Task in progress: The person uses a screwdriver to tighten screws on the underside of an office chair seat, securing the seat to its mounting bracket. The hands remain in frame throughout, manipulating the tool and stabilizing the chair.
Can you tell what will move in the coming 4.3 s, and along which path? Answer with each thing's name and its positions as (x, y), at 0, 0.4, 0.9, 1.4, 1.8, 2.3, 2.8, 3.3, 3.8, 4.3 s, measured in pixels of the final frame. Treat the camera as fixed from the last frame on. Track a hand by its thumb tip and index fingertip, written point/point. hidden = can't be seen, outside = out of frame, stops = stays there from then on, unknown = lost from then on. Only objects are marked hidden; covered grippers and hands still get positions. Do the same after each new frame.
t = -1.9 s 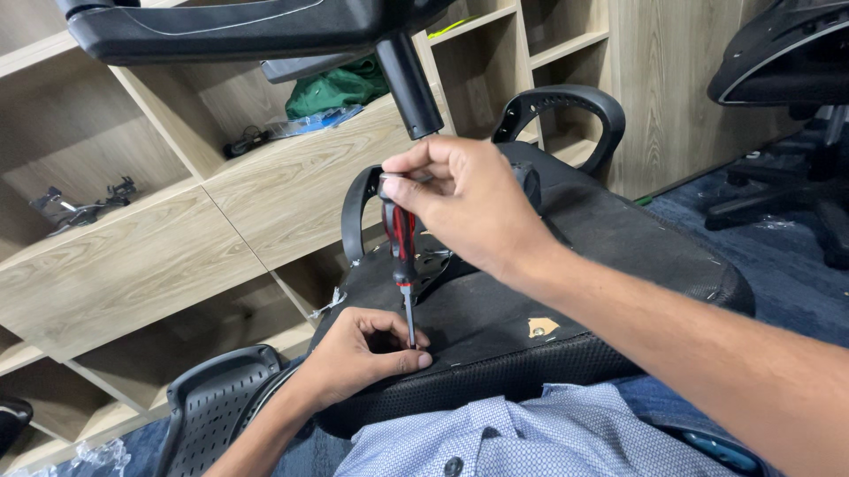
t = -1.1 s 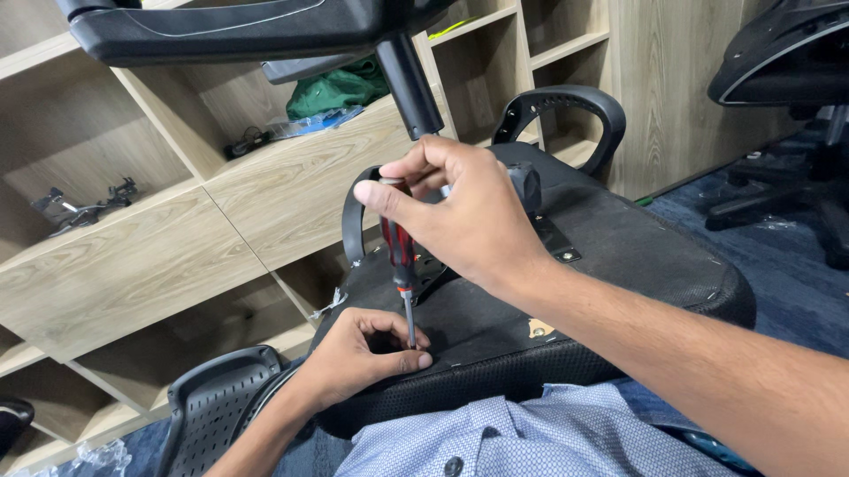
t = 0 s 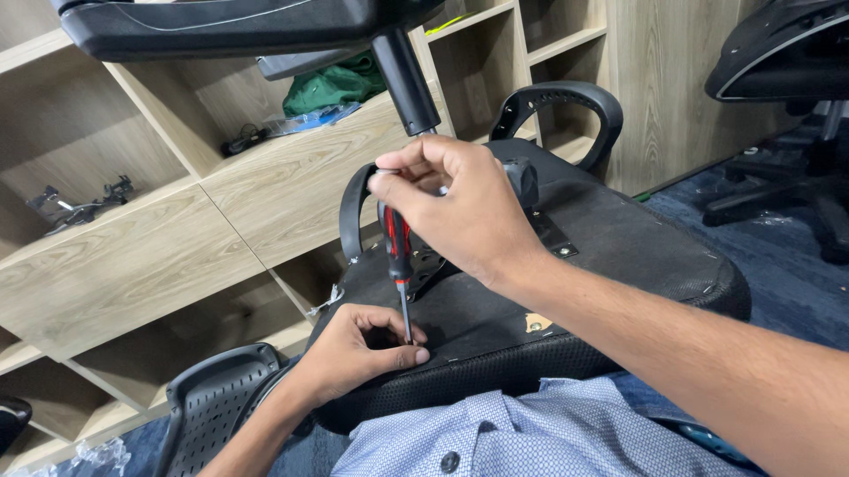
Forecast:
right hand: (379, 186)/(378, 174) (381, 179)/(378, 158) (383, 183)/(385, 168) (381, 190)/(387, 175) (378, 187)/(375, 177) (379, 177)/(373, 165) (382, 176)/(377, 167) (386, 178)/(383, 151) (375, 184)/(373, 172) (363, 194)/(369, 184)

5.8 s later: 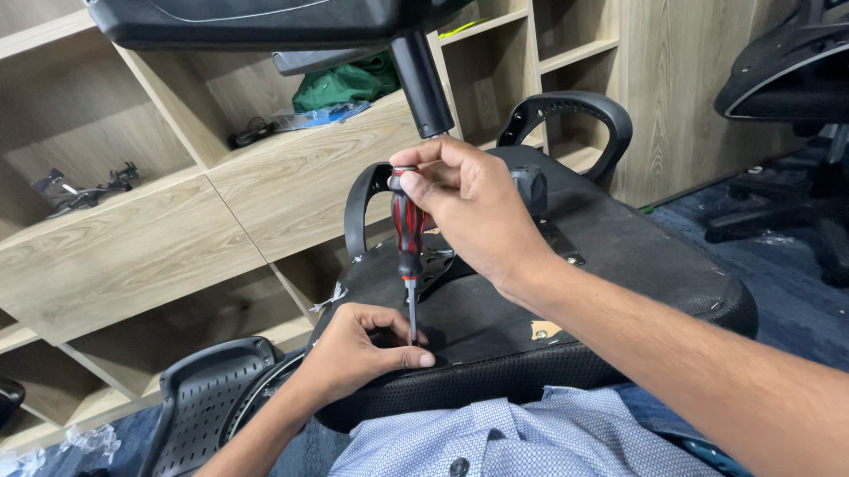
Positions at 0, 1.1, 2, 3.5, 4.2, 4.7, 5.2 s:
left hand: (428, 362)/(420, 351) (311, 269)/(311, 247) (338, 283)/(338, 262) (427, 351)/(423, 339) (423, 350)/(423, 333) (424, 350)/(420, 332) (423, 349)/(415, 337)
right hand: (401, 179)/(391, 169) (391, 185)/(389, 168) (383, 186)/(384, 170) (386, 183)/(377, 162) (377, 200)/(395, 176) (391, 186)/(403, 175) (387, 184)/(393, 174)

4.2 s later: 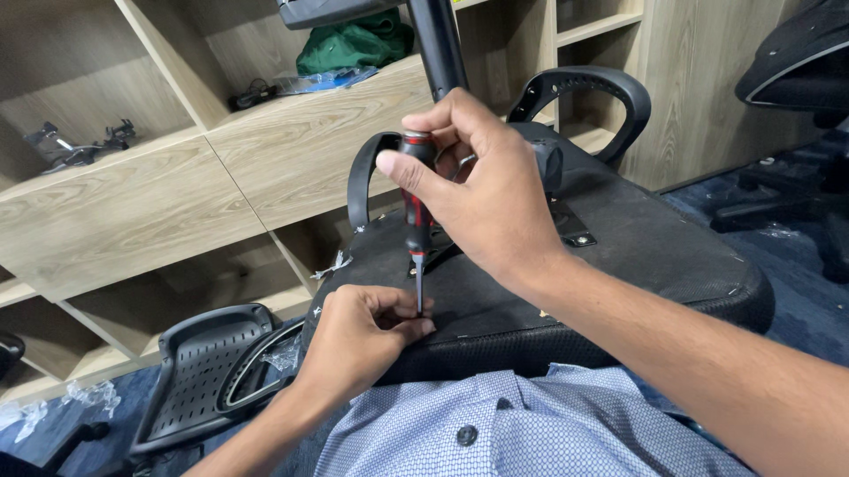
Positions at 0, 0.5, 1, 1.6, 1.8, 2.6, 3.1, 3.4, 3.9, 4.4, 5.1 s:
left hand: (427, 326)/(427, 309) (428, 326)/(424, 308) (427, 325)/(419, 313) (438, 320)/(418, 321) (432, 324)/(425, 319) (431, 327)/(429, 311) (430, 327)/(434, 310) (429, 330)/(425, 324) stops
right hand: (390, 166)/(409, 141) (405, 151)/(418, 140) (402, 149)/(407, 139) (407, 142)/(397, 131) (406, 144)/(403, 124) (414, 145)/(412, 135) (404, 164)/(420, 145) (415, 139)/(410, 131) (420, 140)/(412, 134) (424, 135)/(418, 130) (411, 152)/(415, 144)

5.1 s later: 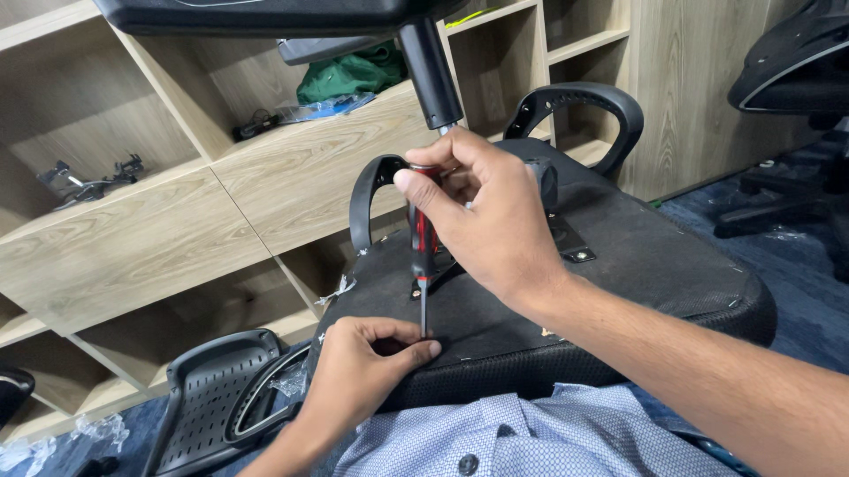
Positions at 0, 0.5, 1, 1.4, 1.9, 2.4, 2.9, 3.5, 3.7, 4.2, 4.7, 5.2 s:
right hand: (404, 181)/(409, 171) (411, 170)/(410, 168) (409, 166)/(402, 157) (415, 170)/(419, 180) (400, 174)/(414, 185) (401, 186)/(419, 183) (400, 189)/(408, 169) (393, 190)/(404, 176) (403, 176)/(404, 179) (394, 188)/(405, 180) stops

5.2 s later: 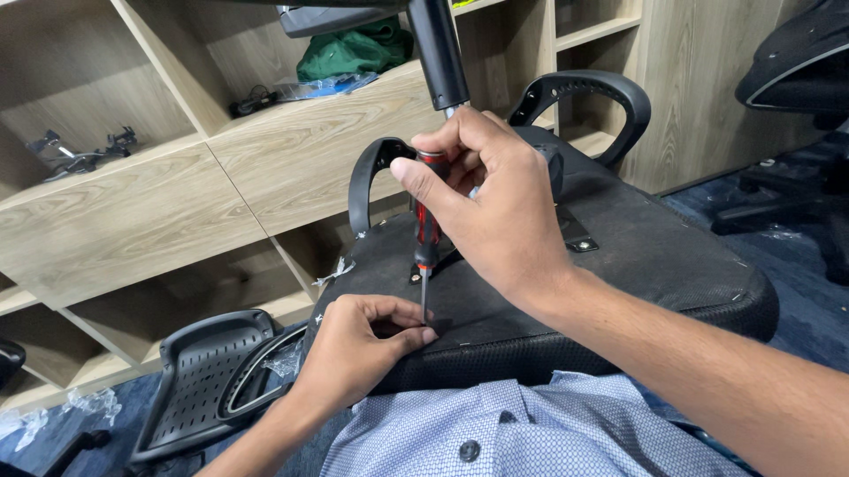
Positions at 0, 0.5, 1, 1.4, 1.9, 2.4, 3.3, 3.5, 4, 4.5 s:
left hand: (428, 333)/(430, 320) (432, 336)/(429, 324) (433, 334)/(427, 322) (427, 337)/(419, 325) (433, 337)/(422, 327) (429, 333)/(424, 301) (429, 333)/(427, 312) (430, 332)/(429, 317) stops
right hand: (400, 169)/(416, 156) (409, 163)/(414, 154) (407, 159)/(421, 150) (414, 156)/(405, 148) (413, 158)/(408, 148) (419, 155)/(413, 152) (399, 170)/(411, 158) (413, 156)/(407, 150) (403, 166)/(406, 160) (398, 166)/(406, 156)

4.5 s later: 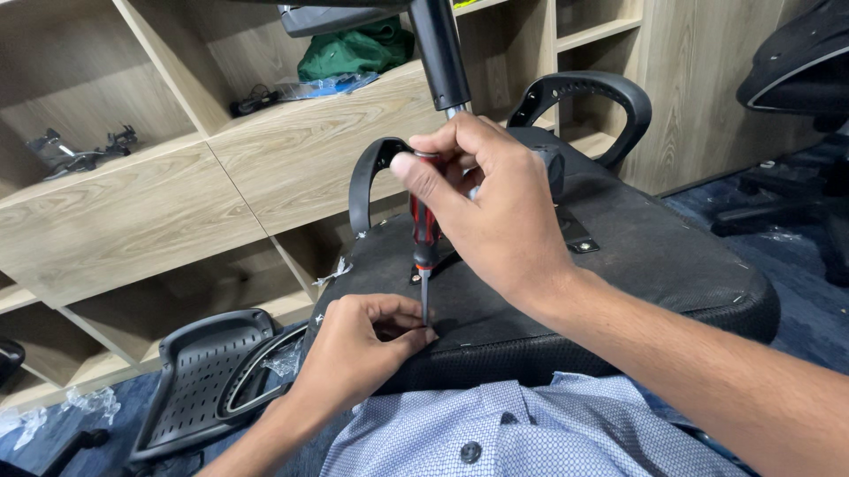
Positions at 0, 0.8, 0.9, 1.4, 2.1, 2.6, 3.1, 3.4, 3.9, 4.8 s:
right hand: (399, 165)/(407, 156) (413, 159)/(408, 150) (402, 160)/(405, 146) (414, 155)/(406, 152) (404, 163)/(411, 155) (401, 162)/(397, 151) (404, 164)/(399, 154) (397, 180)/(408, 164) (400, 162)/(404, 160) (412, 153)/(412, 157)

